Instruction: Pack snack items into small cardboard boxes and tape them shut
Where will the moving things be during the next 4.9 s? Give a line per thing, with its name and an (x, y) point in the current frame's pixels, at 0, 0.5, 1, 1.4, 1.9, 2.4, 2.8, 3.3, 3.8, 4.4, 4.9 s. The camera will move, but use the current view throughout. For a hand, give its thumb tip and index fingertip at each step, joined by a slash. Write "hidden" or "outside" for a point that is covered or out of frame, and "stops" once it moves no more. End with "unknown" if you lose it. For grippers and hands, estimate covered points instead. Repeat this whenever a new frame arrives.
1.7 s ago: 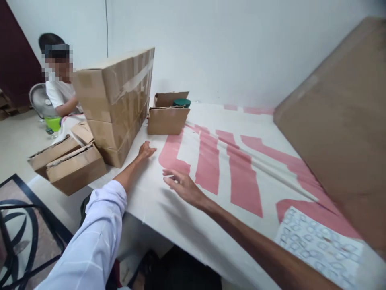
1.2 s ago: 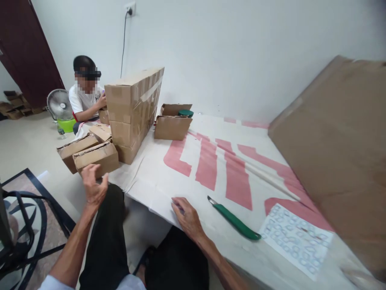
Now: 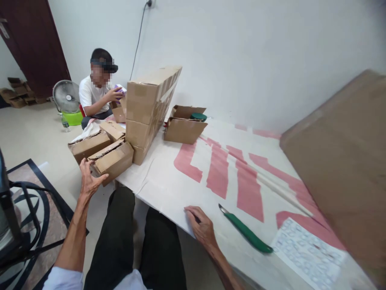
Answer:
small cardboard box: (112, 160) (112, 174) (146, 181) (181, 191) (185, 193) (185, 194) (184, 194) (183, 192) stops
left hand: (107, 175)/(95, 162) (106, 192)/(93, 179) (130, 198)/(128, 178) (171, 217)/(161, 176) (169, 218)/(167, 177) (159, 211)/(155, 176) (158, 209)/(154, 175) (173, 215)/(169, 175) (183, 227)/(172, 181) (180, 221)/(171, 179) (180, 219)/(172, 179)
right hand: (188, 211)/(184, 211) (187, 211)/(185, 212) (195, 207)/(192, 198) (205, 208)/(208, 197) (210, 212)/(217, 201) (213, 215)/(217, 206) (219, 215)/(224, 206) (192, 204)/(184, 199) (175, 198)/(176, 202) (178, 193)/(180, 200) (176, 193)/(179, 198)

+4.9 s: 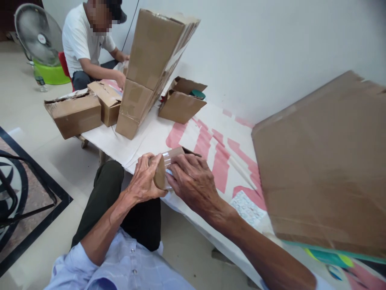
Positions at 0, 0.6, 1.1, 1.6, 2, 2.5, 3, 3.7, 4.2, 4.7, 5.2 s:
right hand: (168, 168)/(169, 173) (170, 169)/(169, 172) (170, 169)/(169, 171) (172, 168)/(171, 169) (171, 168)/(171, 170) (174, 170)/(173, 173) (173, 171)/(173, 171) (173, 171)/(174, 172) (173, 172)/(173, 177) (175, 172)/(173, 175) (177, 172)/(178, 174)

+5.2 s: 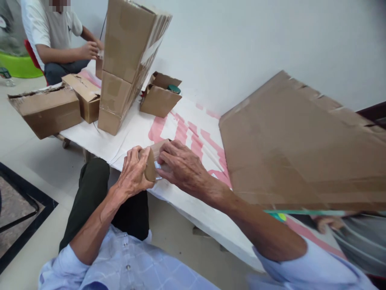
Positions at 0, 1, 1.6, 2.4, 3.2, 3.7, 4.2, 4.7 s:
small cardboard box: (156, 158) (154, 158) (154, 158) (144, 158) (149, 154) (150, 157) (154, 158) (154, 159)
green utility knife: hidden hidden hidden hidden (208, 174) (188, 175) (201, 167) (227, 178)
left hand: (154, 179)/(152, 148) (151, 180)/(152, 149) (151, 179)/(152, 150) (127, 169)/(127, 140) (131, 161)/(125, 149) (135, 161)/(131, 156) (136, 158)/(133, 164) (132, 156)/(136, 150)
right hand: (159, 164)/(160, 166) (156, 160)/(156, 166) (154, 161)/(154, 164) (167, 157)/(163, 153) (172, 167)/(174, 156) (185, 180)/(185, 178) (195, 170)/(193, 166) (186, 163)/(175, 165)

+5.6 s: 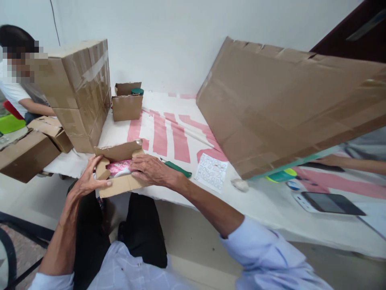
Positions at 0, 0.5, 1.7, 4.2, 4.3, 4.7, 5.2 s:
small cardboard box: (122, 173) (124, 173) (126, 171) (126, 162) (126, 162) (126, 162) (129, 160)
pink and white soft packet: (120, 168) (123, 168) (122, 170) (126, 120) (126, 114) (129, 98) (117, 120)
left hand: (112, 182)/(104, 156) (112, 185)/(101, 151) (109, 191)/(100, 154) (116, 118)/(109, 122) (114, 113)/(109, 117) (111, 92)/(110, 101) (114, 119)/(103, 118)
right hand: (131, 172)/(129, 173) (137, 168)/(137, 166) (130, 167)/(133, 170) (141, 111)/(136, 113) (142, 108)/(139, 105) (142, 114)/(149, 78) (140, 149)/(149, 149)

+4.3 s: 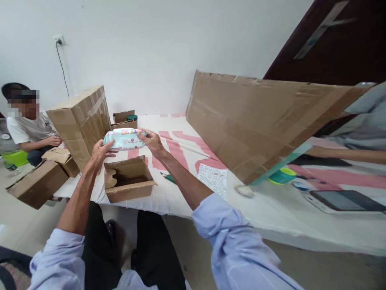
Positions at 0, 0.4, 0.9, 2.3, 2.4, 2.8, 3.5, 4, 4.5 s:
small cardboard box: (128, 180) (128, 180) (131, 176) (120, 147) (119, 145) (120, 138) (119, 141) stops
small cardboard box: (38, 184) (38, 184) (38, 184) (38, 184) (38, 184) (38, 184) (38, 184) (45, 188) (50, 186)
pink and white soft packet: (124, 139) (124, 128) (119, 144) hidden hidden hidden hidden hidden hidden
left hand: (115, 139)/(111, 142) (111, 126)/(111, 131) (116, 143)/(107, 143) unknown
right hand: (136, 134)/(134, 131) (134, 138)/(137, 113) (140, 166)/(149, 166) (144, 170)/(144, 167) (146, 179)/(144, 177) (146, 180)/(144, 179) (147, 182)/(145, 182) stops

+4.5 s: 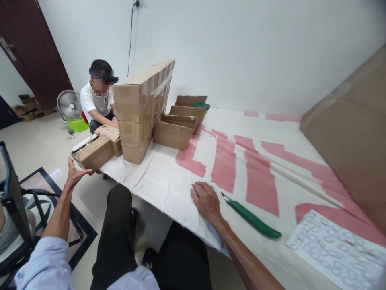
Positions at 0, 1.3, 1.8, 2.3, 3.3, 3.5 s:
small cardboard box: (93, 153) (186, 190) (196, 190) (191, 189) (171, 188) (172, 190)
left hand: (93, 170)/(71, 154) (168, 209)/(154, 166) (178, 213)/(174, 173) (171, 205)/(167, 167) (158, 199)/(152, 166) (158, 199)/(155, 176)
right hand: (193, 189)/(190, 187) (228, 192)/(222, 191) (240, 197)/(231, 194) (233, 199)/(225, 196) (221, 202)/(217, 194) (220, 208)/(218, 203)

